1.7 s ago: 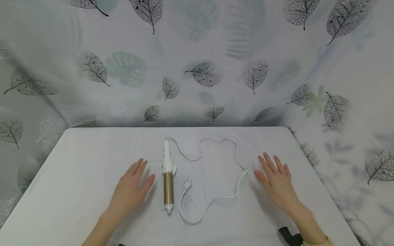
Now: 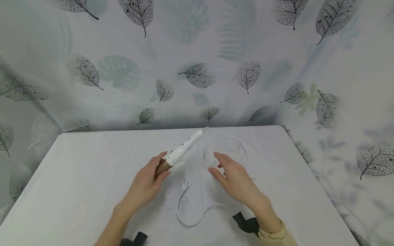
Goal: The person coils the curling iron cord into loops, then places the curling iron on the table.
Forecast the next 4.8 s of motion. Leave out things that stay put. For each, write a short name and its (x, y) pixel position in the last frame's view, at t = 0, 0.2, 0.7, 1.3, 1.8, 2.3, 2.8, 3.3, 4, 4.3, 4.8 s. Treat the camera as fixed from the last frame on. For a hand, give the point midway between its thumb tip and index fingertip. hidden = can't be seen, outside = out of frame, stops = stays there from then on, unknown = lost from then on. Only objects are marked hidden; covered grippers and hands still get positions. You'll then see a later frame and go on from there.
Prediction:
white and gold curling iron with cord: (172, 159) (174, 162) (172, 167) (170, 168) (177, 180) (175, 195) (175, 190) (167, 173) (160, 169) (162, 177) (165, 188)
left hand: (169, 163) (173, 166) (175, 178) (174, 179) (179, 192) (174, 208) (171, 205) (162, 188) (155, 185) (159, 191) (162, 204)
right hand: (213, 162) (212, 162) (201, 163) (203, 168) (201, 175) (202, 172) (211, 172) (208, 169) (209, 175) (209, 180) (213, 178)

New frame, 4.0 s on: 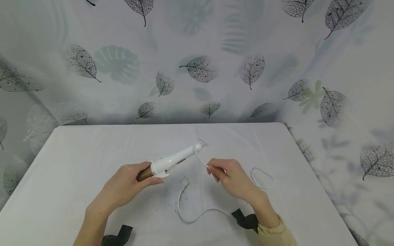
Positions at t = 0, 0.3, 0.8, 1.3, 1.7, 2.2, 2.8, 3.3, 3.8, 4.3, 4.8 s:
white and gold curling iron with cord: (160, 167) (162, 175) (165, 186) (170, 197) (173, 195) (174, 187) (168, 175) (167, 172) (167, 171) (166, 172) (170, 179)
left hand: (155, 183) (159, 189) (162, 203) (166, 212) (166, 209) (170, 200) (165, 189) (166, 185) (165, 184) (164, 184) (167, 195)
right hand: (210, 173) (210, 178) (214, 176) (213, 185) (214, 176) (213, 170) (211, 163) (206, 168) (204, 179) (206, 173) (212, 177)

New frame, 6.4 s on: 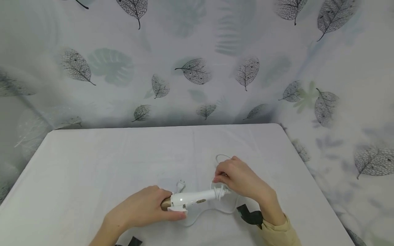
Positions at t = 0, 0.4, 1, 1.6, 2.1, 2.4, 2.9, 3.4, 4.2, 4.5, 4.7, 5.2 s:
white and gold curling iron with cord: (179, 200) (180, 198) (176, 185) (174, 179) (172, 176) (168, 170) (165, 168) (166, 167) (174, 176) (177, 181) (177, 183) (180, 188)
left hand: (176, 216) (178, 213) (174, 199) (174, 192) (173, 188) (168, 183) (165, 181) (167, 180) (172, 189) (175, 195) (177, 198) (179, 201)
right hand: (217, 182) (213, 179) (211, 171) (208, 170) (207, 170) (207, 175) (205, 173) (207, 171) (218, 168) stops

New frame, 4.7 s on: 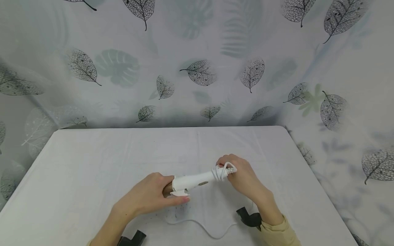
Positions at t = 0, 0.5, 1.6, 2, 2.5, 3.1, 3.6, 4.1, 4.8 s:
white and gold curling iron with cord: (181, 184) (184, 189) (186, 195) (185, 194) (183, 190) (182, 183) (178, 178) (174, 169) (171, 164)
left hand: (181, 199) (183, 202) (183, 210) (182, 208) (181, 204) (180, 196) (177, 190) (176, 182) (174, 176)
right hand: (221, 170) (219, 168) (219, 171) (215, 177) (214, 179) (208, 178) (211, 173) (213, 165) (212, 164)

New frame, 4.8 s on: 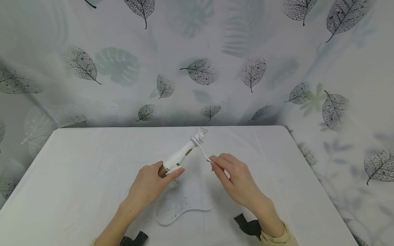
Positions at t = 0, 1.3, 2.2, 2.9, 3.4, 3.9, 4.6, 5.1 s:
white and gold curling iron with cord: (171, 164) (179, 173) (177, 171) (182, 187) (182, 197) (183, 200) (185, 198) (181, 194)
left hand: (174, 176) (185, 184) (181, 183) (184, 200) (183, 211) (182, 214) (183, 212) (180, 206)
right hand: (213, 164) (214, 165) (209, 179) (222, 178) (220, 183) (218, 181) (218, 182) (218, 188)

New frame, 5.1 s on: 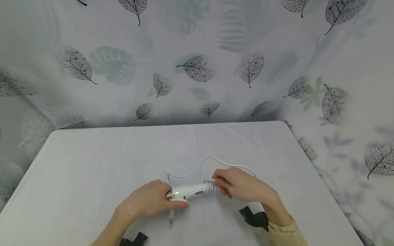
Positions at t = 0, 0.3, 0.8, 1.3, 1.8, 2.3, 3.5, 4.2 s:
white and gold curling iron with cord: (180, 193) (179, 193) (176, 189) (174, 187) (174, 188) (165, 169) (159, 157) (160, 158)
left hand: (179, 206) (178, 205) (174, 202) (174, 201) (173, 201) (171, 180) (164, 170) (167, 169)
right hand: (217, 187) (216, 189) (217, 193) (220, 203) (218, 205) (202, 181) (204, 198) (206, 199)

